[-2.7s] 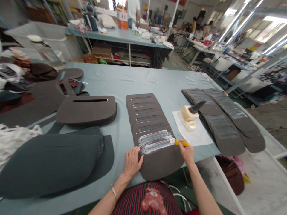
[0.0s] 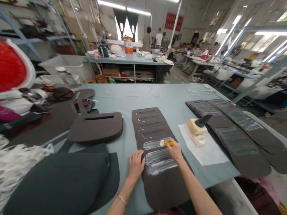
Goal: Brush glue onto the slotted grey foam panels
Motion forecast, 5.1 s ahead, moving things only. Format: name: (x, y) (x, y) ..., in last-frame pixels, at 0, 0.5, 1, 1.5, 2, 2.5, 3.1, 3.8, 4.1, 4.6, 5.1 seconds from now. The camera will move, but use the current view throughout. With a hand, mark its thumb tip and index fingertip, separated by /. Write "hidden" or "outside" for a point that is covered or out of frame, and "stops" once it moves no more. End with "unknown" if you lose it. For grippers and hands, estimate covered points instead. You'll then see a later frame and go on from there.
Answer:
yellow-handled glue brush: (168, 143) (158, 149) (176, 142) (151, 141) (168, 140) (150, 148) (210, 143) (182, 136) (172, 133) (168, 127) (169, 127)
left hand: (143, 158)/(144, 152) (143, 158)/(145, 152) (140, 153)/(142, 149) (141, 152)/(143, 150) (141, 153)/(142, 150) (143, 160)/(146, 155) (139, 154)/(142, 152) (136, 150)/(135, 149) (140, 141)/(140, 140) stops
right hand: (167, 143)/(166, 144) (161, 148)/(159, 149) (173, 141)/(173, 142) (152, 141)/(151, 141) (167, 139)/(166, 140) (154, 146)/(152, 147) (209, 142)/(207, 143) unknown

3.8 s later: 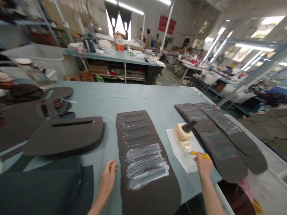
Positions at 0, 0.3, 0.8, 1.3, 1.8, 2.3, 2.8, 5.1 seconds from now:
yellow-handled glue brush: (167, 144) (156, 142) (153, 134) (155, 134) (125, 146) (154, 138) (146, 142) (200, 146)
left hand: (114, 164)/(115, 161) (120, 152)/(121, 150) (120, 152)/(121, 149) (121, 152)/(122, 149) (121, 159)/(124, 155) (121, 159)/(124, 155) (122, 159)/(125, 154) (120, 139)/(119, 137)

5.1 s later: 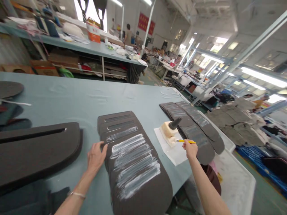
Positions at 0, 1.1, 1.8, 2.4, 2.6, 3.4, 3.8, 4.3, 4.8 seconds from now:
yellow-handled glue brush: (186, 141) hidden (139, 125) (123, 124) (136, 119) (133, 117) (116, 120) (135, 117) (127, 114)
left hand: (107, 146)/(105, 144) (101, 143)/(102, 142) (103, 143)/(103, 140) (100, 139)/(104, 136) (100, 136)/(104, 134) (100, 133)/(103, 131) (100, 133)/(103, 131) (101, 133)/(104, 130) (99, 127)/(100, 125)

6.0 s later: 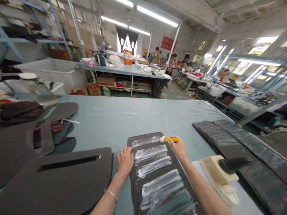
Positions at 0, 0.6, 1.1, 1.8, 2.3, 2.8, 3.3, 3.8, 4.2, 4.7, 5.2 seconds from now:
yellow-handled glue brush: (170, 139) outside (262, 214) (162, 148) (158, 136) (136, 134) (153, 130) (136, 135) (164, 130) (156, 131) (138, 142)
left hand: (132, 154)/(133, 149) (125, 156)/(120, 152) (128, 158)/(126, 158) (132, 152)/(133, 149) (130, 151)/(133, 150) (129, 148)/(132, 144) (131, 148)/(132, 144) (132, 148)/(132, 144) (131, 147)/(132, 144) (130, 148)/(131, 144) (131, 155)/(133, 152)
right hand: (171, 140)/(171, 139) outside (262, 212)/(261, 213) (164, 147)/(164, 147) (158, 136)/(157, 136) (139, 132)/(138, 132) (153, 130)/(152, 130) (140, 132)/(139, 132) (166, 129)/(166, 129) (157, 130)/(157, 130) (140, 140)/(140, 140)

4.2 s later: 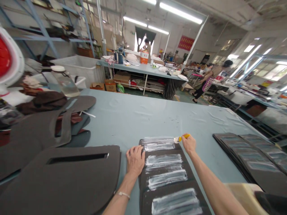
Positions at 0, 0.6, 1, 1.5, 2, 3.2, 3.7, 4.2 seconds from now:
yellow-handled glue brush: (182, 138) (173, 138) (153, 147) (178, 145) (160, 150) (181, 153) (174, 147) (153, 140)
left hand: (144, 152)/(145, 148) (143, 152)/(145, 148) (144, 161)/(146, 158) (143, 162)/(146, 158) (145, 168)/(147, 163) (145, 168)/(148, 163) (146, 168)/(147, 163) (145, 158)/(145, 152)
right hand: (185, 137)/(184, 137) (174, 137)/(173, 136) (156, 146)/(155, 145) (178, 145)/(177, 145) (163, 149)/(161, 149) (181, 154)/(179, 154) (175, 148)/(172, 146) (157, 140)/(155, 139)

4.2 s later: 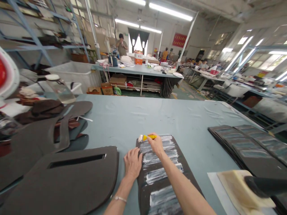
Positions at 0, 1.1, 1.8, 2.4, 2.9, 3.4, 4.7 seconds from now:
yellow-handled glue brush: (148, 137) (186, 153) (192, 161) (173, 185) (203, 178) (198, 184) (194, 178)
left hand: (141, 155)/(141, 150) (140, 174)/(144, 169) (144, 186)/(147, 178) (145, 212)/(150, 200) (147, 212)/(151, 199) (147, 210)/(149, 198) (142, 200)/(148, 190)
right hand: (151, 137)/(150, 136) (189, 154)/(187, 153) (194, 161)/(192, 159) (172, 188)/(169, 187) (203, 179)/(200, 178) (197, 185)/(194, 182) (198, 178)/(196, 177)

